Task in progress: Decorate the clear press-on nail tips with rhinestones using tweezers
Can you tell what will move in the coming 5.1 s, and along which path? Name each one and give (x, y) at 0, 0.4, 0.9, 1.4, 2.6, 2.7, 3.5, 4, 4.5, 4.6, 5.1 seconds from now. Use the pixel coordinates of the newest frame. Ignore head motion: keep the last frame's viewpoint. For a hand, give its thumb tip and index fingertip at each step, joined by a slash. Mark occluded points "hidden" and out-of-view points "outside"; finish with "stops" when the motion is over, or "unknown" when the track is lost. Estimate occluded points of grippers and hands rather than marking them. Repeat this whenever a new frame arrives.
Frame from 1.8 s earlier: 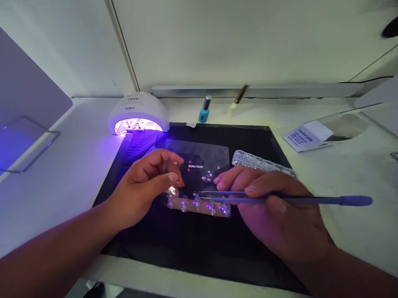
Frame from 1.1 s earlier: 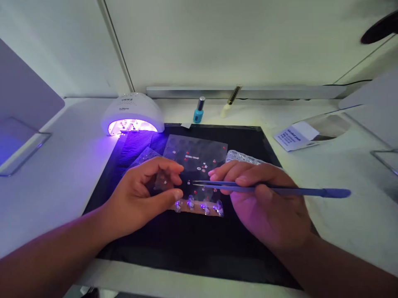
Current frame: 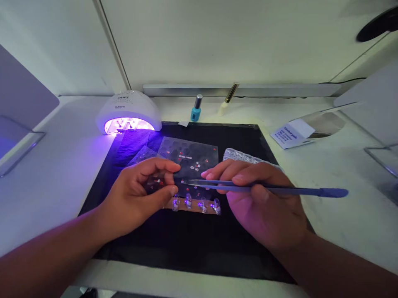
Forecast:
purple tweezers: (266, 189) (267, 188) (268, 191) (272, 190) (274, 193) (274, 193) (284, 220) (274, 217) (271, 215) stops
clear nail sticker sheet: (187, 169) (188, 169) (191, 168) (192, 161) (193, 159) (193, 159) (192, 166) (192, 169) stops
left hand: (214, 190)/(216, 174) (214, 190)/(217, 171) (216, 192)/(216, 169) (212, 187)/(215, 171) (214, 188)/(221, 168) (213, 187)/(219, 164) (217, 196)/(221, 169) (218, 194)/(225, 183) (217, 193)/(225, 188) (217, 194)/(225, 189) (217, 195)/(227, 191)
right hand: (290, 188)/(271, 186) (289, 189)/(270, 185) (284, 189)/(267, 186) (287, 187)/(270, 183) (288, 190)/(271, 186) (287, 190)/(271, 186) (279, 217)/(259, 213) (278, 214)/(259, 209) (272, 210)/(257, 208) stops

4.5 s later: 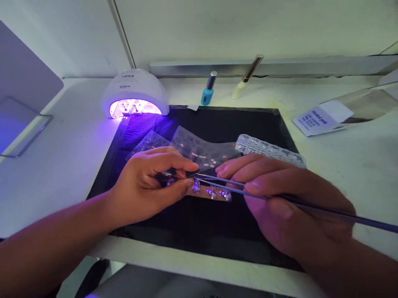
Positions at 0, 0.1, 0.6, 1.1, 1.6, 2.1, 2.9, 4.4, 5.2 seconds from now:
purple tweezers: (295, 204) (296, 204) (295, 202) (296, 201) (298, 199) (302, 188) (293, 161) (298, 158) (304, 159)
clear nail sticker sheet: (203, 154) (203, 154) (203, 154) (203, 155) (203, 155) (201, 151) (192, 149) stops
clear nail sticker sheet: (150, 146) (150, 146) (150, 146) (150, 146) (150, 146) (150, 146) (150, 146) (121, 124) (161, 128)
left hand: (228, 179)/(238, 174) (228, 180)/(238, 175) (228, 181)/(241, 178) (228, 182)/(239, 177) (228, 183)/(235, 174) (229, 183)/(237, 166) (184, 121)/(188, 109) (173, 126)/(177, 106) (197, 138)/(194, 136)
right hand: (296, 199)/(279, 195) (297, 201)/(279, 196) (295, 200)/(280, 197) (302, 200)/(281, 196) (298, 192)/(283, 190) (302, 185)/(288, 182) (307, 151)/(301, 152) (298, 150)/(293, 155) (309, 153)/(299, 153)

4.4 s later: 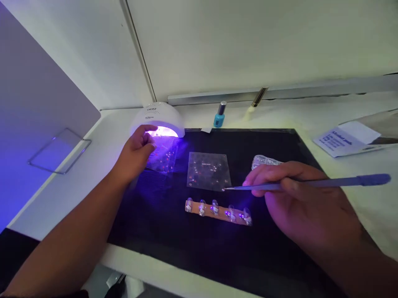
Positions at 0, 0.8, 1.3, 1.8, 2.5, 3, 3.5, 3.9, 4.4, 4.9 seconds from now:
purple tweezers: (308, 185) (313, 186) (312, 187) (311, 188) (305, 192) (307, 193) (308, 194) (314, 187) (316, 188) (318, 188)
clear nail sticker sheet: (160, 154) (187, 156) (198, 159) (202, 171) (202, 167) (210, 167) stops
tiny nail decoration: (225, 189) (225, 191) (232, 192) (239, 193) (243, 197) (244, 201) (245, 205) (239, 202) (245, 202) (245, 202)
left hand: (193, 150)/(196, 134) (213, 161)/(210, 159) (218, 163)/(211, 161) (219, 158)/(213, 163) (219, 156)/(214, 162) (220, 156)/(212, 161) (217, 159)/(212, 163) (219, 159)/(208, 162) (221, 158)/(210, 161) (220, 155)/(210, 161)
right hand: (307, 177)/(303, 181) (317, 181)/(308, 180) unknown

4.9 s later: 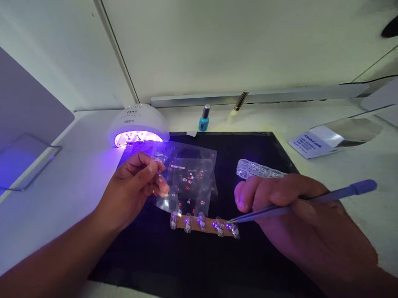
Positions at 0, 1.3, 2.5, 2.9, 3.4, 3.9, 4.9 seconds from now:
purple tweezers: (302, 204) (300, 206) (268, 195) (267, 193) (269, 190) stops
clear nail sticker sheet: (187, 180) (185, 183) (167, 177) (162, 167) (167, 166) (168, 166) (158, 169)
tiny nail decoration: (227, 222) (227, 223) (202, 214) (206, 212) (210, 213) stops
left hand: (200, 166)/(190, 171) (199, 167)/(191, 171) (193, 164)/(186, 163) (183, 155)/(177, 155) (183, 154)/(178, 155) (186, 158)/(179, 156) (177, 161)/(169, 168)
right hand: (339, 197)/(317, 204) (336, 197)/(320, 205) (279, 192)/(272, 193) (277, 190)/(273, 192) (280, 186)/(273, 189) (282, 186)/(277, 191) (275, 188)/(275, 192)

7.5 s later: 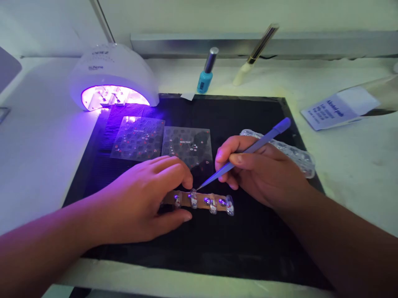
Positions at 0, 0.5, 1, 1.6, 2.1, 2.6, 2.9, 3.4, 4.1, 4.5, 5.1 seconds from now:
purple tweezers: (244, 156) (243, 155) (244, 155) (245, 154) (246, 155) (246, 155) (246, 154) (247, 155) (250, 151) (260, 141) (258, 138)
tiny nail decoration: (195, 190) (195, 190) (196, 189) hidden hidden hidden hidden hidden hidden (207, 169) (206, 163)
left hand: (221, 209)/(222, 194) (223, 207)/(226, 197) (222, 207)/(228, 196) (220, 206)/(228, 194) (221, 207)/(230, 194) (222, 208)/(231, 194) (221, 208)/(230, 194) (221, 209)/(231, 195) (222, 211)/(230, 204) (223, 202)/(233, 195) (221, 193)/(234, 196)
right hand: (257, 161)/(256, 164) (256, 161)/(256, 164) (256, 162)/(256, 165) (254, 162)/(255, 164) (254, 161)/(255, 165) (254, 160)/(255, 164) (254, 161)/(255, 165) (254, 161)/(255, 164) (256, 161)/(258, 163) (272, 142)/(275, 148) (274, 138)/(277, 144)

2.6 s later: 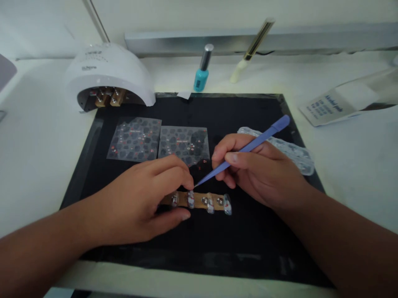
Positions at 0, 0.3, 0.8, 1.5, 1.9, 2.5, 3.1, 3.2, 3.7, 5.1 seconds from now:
purple tweezers: (242, 153) (242, 153) (243, 153) (245, 150) (256, 139) (253, 137) (251, 136) (251, 136) (249, 136) (246, 138)
tiny nail decoration: hidden hidden hidden hidden (203, 168) (202, 162) stops
left hand: (219, 207)/(227, 193) (218, 208)/(226, 194) (218, 209)/(228, 194) (219, 211)/(227, 204) (220, 201)/(229, 195) (217, 192)/(230, 195) (219, 194)/(232, 193) (219, 193)/(230, 194) (220, 192)/(227, 187) (220, 195)/(229, 195)
right hand: (250, 159)/(251, 163) (250, 159)/(251, 163) (250, 160)/(251, 163) (252, 159)/(254, 162) (267, 140)/(271, 146) (270, 136)/(272, 142) (270, 138)/(274, 140) (269, 137)/(273, 140) (269, 135)/(273, 140) (276, 133)/(278, 134)

